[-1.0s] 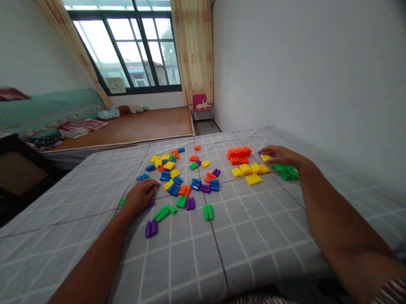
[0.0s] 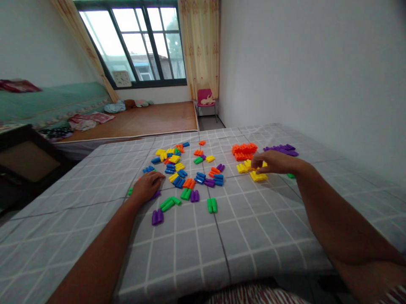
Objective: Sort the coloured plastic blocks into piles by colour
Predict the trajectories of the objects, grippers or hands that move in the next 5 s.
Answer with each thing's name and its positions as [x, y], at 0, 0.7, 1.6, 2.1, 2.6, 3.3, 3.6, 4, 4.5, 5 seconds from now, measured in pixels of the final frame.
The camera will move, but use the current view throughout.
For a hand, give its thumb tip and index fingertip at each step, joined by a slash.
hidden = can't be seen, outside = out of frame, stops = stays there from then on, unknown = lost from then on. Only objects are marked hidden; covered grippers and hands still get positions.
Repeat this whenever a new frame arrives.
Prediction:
yellow plastic block: [163, 156] [163, 156] [171, 161] [170, 164] [234, 163] hidden hidden hidden hidden hidden
yellow plastic block: hidden hidden hidden hidden [179, 163] [179, 163] [179, 163] [182, 164] [249, 174] hidden
right hand: [253, 175]/[253, 171] [176, 162]/[175, 157] [163, 164]/[160, 162] [169, 171]/[167, 164] [234, 169]/[229, 161] [233, 180]/[229, 174] [188, 172]/[177, 174] [186, 171]/[175, 164] [250, 181]/[243, 174] [217, 175]/[212, 173]

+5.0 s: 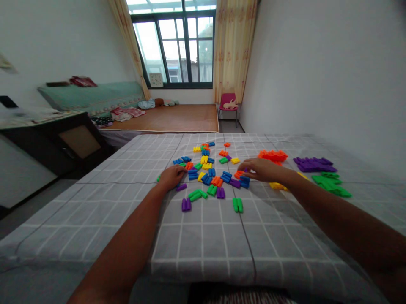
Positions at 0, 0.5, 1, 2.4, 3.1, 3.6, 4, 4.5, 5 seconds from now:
yellow plastic block: [204, 160] [204, 160] [283, 152] hidden hidden hidden hidden hidden hidden
yellow plastic block: [207, 166] [207, 166] [207, 166] [207, 166] [204, 165] [309, 173] [304, 186] hidden hidden
yellow plastic block: [197, 149] [197, 149] [197, 149] [197, 149] [197, 149] [197, 149] [197, 149] [197, 149] [225, 152]
right hand: [244, 175]/[239, 173] [207, 163]/[202, 161] [279, 156]/[286, 155] [248, 161]/[248, 160] [202, 170]/[202, 163] [304, 178]/[300, 169] [305, 189]/[304, 184] [229, 169]/[228, 167] unknown

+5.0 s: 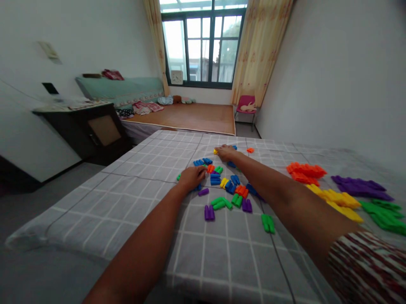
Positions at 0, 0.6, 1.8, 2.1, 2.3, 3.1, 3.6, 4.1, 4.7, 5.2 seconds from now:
yellow plastic block: [251, 157] [311, 171] hidden hidden hidden hidden hidden hidden hidden hidden
yellow plastic block: [224, 182] [224, 182] [224, 182] [227, 177] [239, 176] [275, 185] [354, 202] hidden hidden hidden
yellow plastic block: [257, 169] [257, 169] [257, 169] [257, 169] [257, 169] [257, 169] [257, 169] [257, 169] [288, 163] [323, 188]
left hand: [205, 172]/[207, 171] [204, 171]/[203, 170] [201, 167]/[201, 164] [203, 169]/[202, 166] stops

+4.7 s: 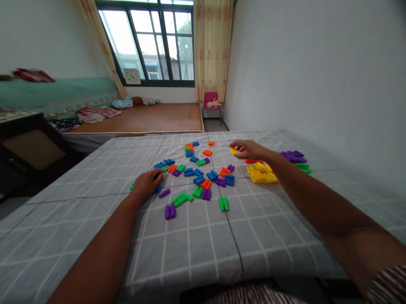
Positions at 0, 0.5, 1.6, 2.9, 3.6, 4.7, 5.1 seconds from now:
yellow plastic block: [234, 151] [259, 165] hidden hidden hidden hidden hidden
orange plastic block: hidden [170, 169] [147, 178] hidden [150, 174] stops
left hand: [163, 175]/[164, 173] [163, 174]/[163, 173] [177, 172]/[181, 169] [165, 172]/[163, 166] [193, 175]/[193, 175] [177, 173]/[184, 172] [178, 174]/[184, 172]
right hand: [235, 157]/[228, 150] [271, 176]/[260, 170] [215, 163]/[209, 160] [214, 161]/[209, 159] [210, 172]/[208, 167] [195, 182]/[190, 177] [200, 175]/[195, 170]

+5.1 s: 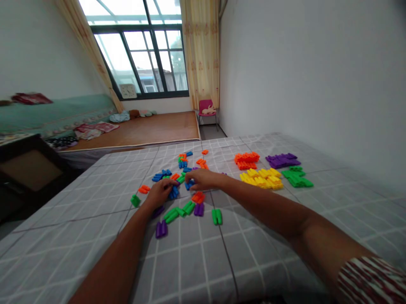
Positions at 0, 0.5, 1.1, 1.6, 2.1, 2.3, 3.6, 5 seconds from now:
blue plastic block: [189, 184] [233, 150] stops
blue plastic block: [208, 174] [208, 174] [206, 174] [216, 154] [240, 151] stops
blue plastic block: [213, 184] [213, 184] [213, 184] [213, 184] [213, 184] [213, 184] [208, 180] [243, 150]
left hand: [172, 187]/[178, 184] [172, 187]/[179, 186] [157, 182]/[165, 179] [161, 185]/[168, 184] [162, 187]/[169, 186] [162, 187]/[169, 186] [161, 187]/[168, 185] [163, 180]/[169, 178]
right hand: [194, 187]/[189, 182] [228, 147]/[228, 145] [211, 175]/[204, 174] [219, 158]/[216, 155] [241, 153]/[237, 149] [240, 152]/[237, 148] [210, 183]/[206, 181] [246, 153]/[241, 149]

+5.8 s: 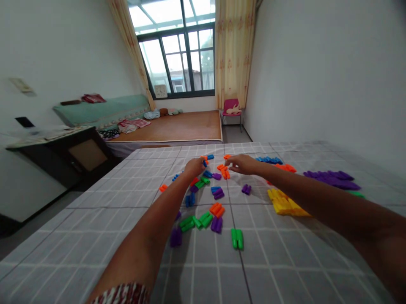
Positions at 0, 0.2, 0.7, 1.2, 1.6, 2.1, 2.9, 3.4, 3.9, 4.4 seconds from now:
blue plastic block: [205, 164] [223, 156] [269, 140] [285, 160] [285, 162] [285, 162] [285, 162] hidden hidden hidden
blue plastic block: hidden hidden hidden hidden [185, 175] [196, 177] [207, 171] [248, 151] [258, 158] hidden
blue plastic block: hidden hidden hidden hidden [177, 179] [190, 181] [188, 179] [183, 179] [183, 179] [209, 173]
left hand: [203, 167]/[207, 162] [219, 155]/[219, 147] [230, 159]/[229, 153] [204, 176]/[207, 174] [179, 172]/[180, 170] [190, 180]/[193, 174] [190, 183]/[188, 178] [185, 184]/[185, 177] [184, 184]/[186, 177] [210, 179]/[210, 162]
right hand: [230, 169]/[225, 167] [230, 162]/[221, 153] [272, 148]/[265, 142] [289, 165]/[282, 160] [261, 152]/[256, 148] [205, 172]/[197, 171] [210, 171]/[203, 167] [248, 155]/[245, 150] [261, 161]/[256, 156] [228, 168]/[220, 161]

